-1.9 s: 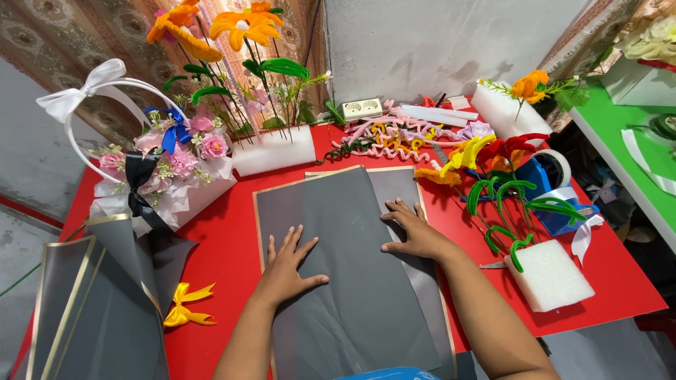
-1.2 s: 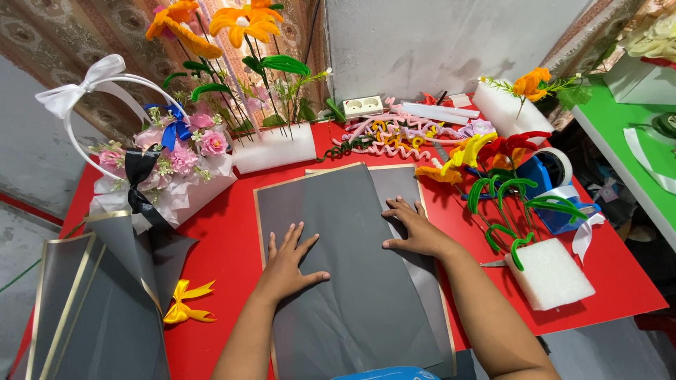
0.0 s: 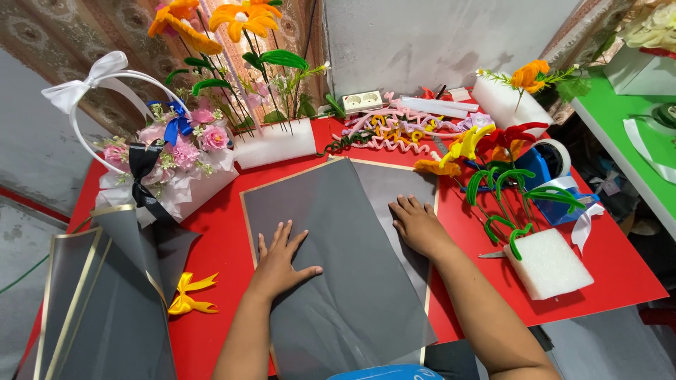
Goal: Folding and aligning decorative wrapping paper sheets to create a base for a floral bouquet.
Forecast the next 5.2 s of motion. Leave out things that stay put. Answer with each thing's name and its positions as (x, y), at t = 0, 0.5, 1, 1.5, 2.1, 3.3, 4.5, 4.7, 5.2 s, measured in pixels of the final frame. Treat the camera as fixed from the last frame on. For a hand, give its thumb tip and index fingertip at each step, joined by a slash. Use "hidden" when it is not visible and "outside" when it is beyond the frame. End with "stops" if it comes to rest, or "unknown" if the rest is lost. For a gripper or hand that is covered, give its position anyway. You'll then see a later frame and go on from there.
lighter gray gold-edged wrapping sheet: (402, 228) (400, 225) (401, 222) (401, 222) (401, 222) (401, 220) (394, 217) stops
right hand: (394, 222)/(391, 205) (383, 226)/(382, 208) (386, 227)/(384, 209) (388, 228)/(385, 209) (390, 227)/(387, 209) (372, 241)/(368, 219) (369, 242)/(362, 214) (399, 199)/(398, 192) (394, 214)/(392, 202)

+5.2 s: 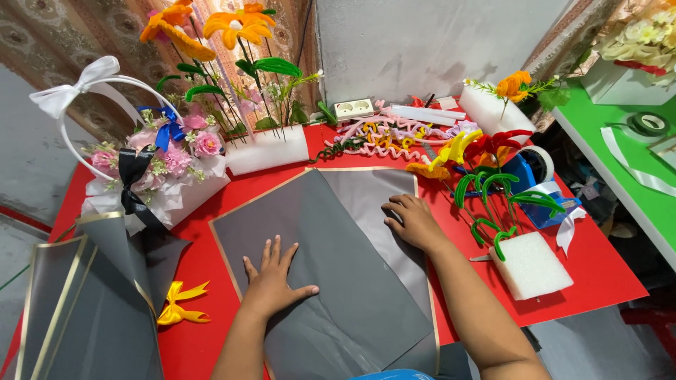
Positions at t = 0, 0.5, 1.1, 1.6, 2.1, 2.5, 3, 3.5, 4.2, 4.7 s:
right hand: (386, 220)/(383, 208) (387, 224)/(385, 211) (389, 223)/(387, 211) (376, 227)/(374, 208) (359, 254)/(353, 227) stops

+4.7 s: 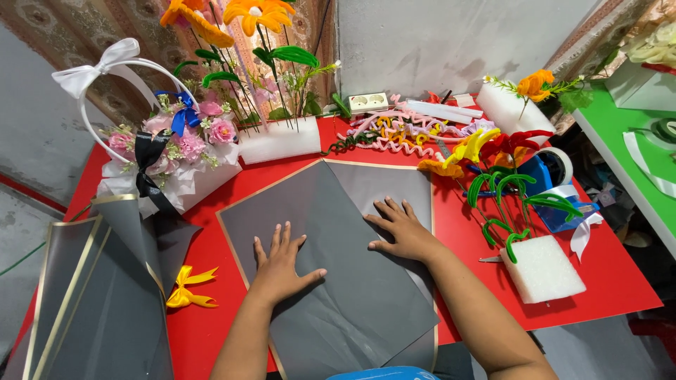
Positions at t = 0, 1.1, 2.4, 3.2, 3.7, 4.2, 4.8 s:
small white ribbon bow: (559, 191) (559, 191) (581, 175) stops
right hand: (366, 245)/(364, 218) (603, 188)/(596, 188) (586, 171)/(583, 183) (575, 177)/(578, 187) (599, 206)/(595, 227) (584, 216)/(585, 229) (584, 215)/(589, 228)

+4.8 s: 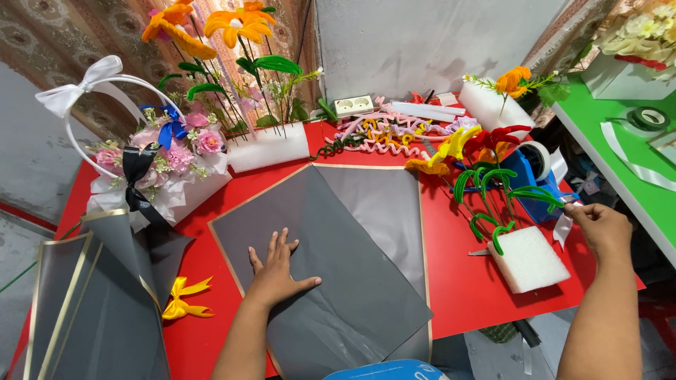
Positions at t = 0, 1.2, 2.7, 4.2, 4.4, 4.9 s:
piece of clear tape: (567, 202) (570, 200) (398, 273) hidden hidden hidden
right hand: (565, 205)/(571, 217) (563, 205)/(588, 219) (395, 289)/(405, 276) (390, 273)/(418, 249) (381, 285)/(408, 259) (363, 297)/(361, 263)

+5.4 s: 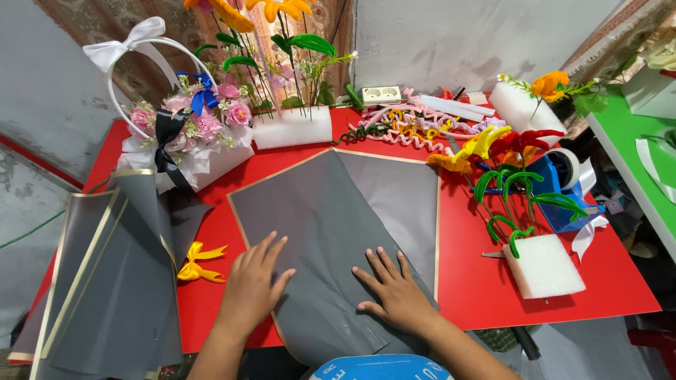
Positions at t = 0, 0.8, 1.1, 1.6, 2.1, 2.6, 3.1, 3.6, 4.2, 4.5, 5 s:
left hand: (293, 273)/(285, 239) (286, 303)/(269, 304) (288, 303)/(264, 290) (291, 297)/(249, 269) (294, 296)/(245, 263) (331, 281)/(289, 242) (307, 295)/(300, 262) (303, 302)/(300, 299) (333, 293)/(331, 291) (335, 287)/(337, 285) (336, 286)/(329, 281)
right hand: (357, 306)/(354, 268) (356, 305)/(352, 265) (356, 305)/(352, 266) (356, 305)/(353, 266) (356, 305)/(353, 266) (356, 306)/(353, 266) (359, 302)/(353, 267) (358, 308)/(351, 276) (350, 325)/(335, 318) (349, 323)/(333, 314) (371, 309)/(341, 296)

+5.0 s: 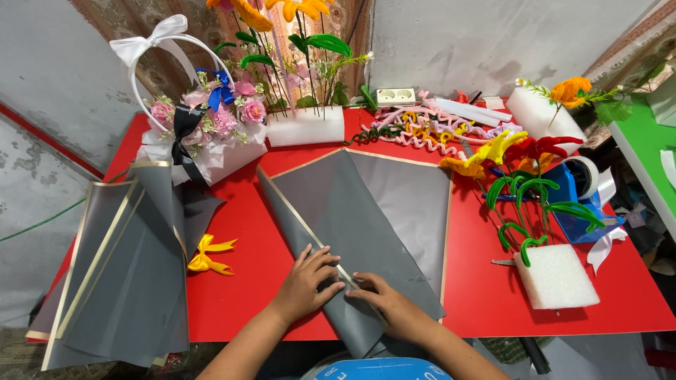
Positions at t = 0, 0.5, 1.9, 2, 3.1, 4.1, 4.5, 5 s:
left hand: (343, 286)/(335, 280) (333, 311)/(338, 283) (331, 292)/(334, 262) (331, 291)/(335, 262) (332, 286)/(331, 251) (320, 266)/(301, 227) (290, 222)/(272, 201) (327, 258)/(314, 220)
right hand: (376, 310)/(347, 296) (372, 313)/(348, 300) (368, 301)/(345, 287) (368, 300)/(344, 287) (348, 306)/(346, 283) (354, 300)/(349, 280) stops

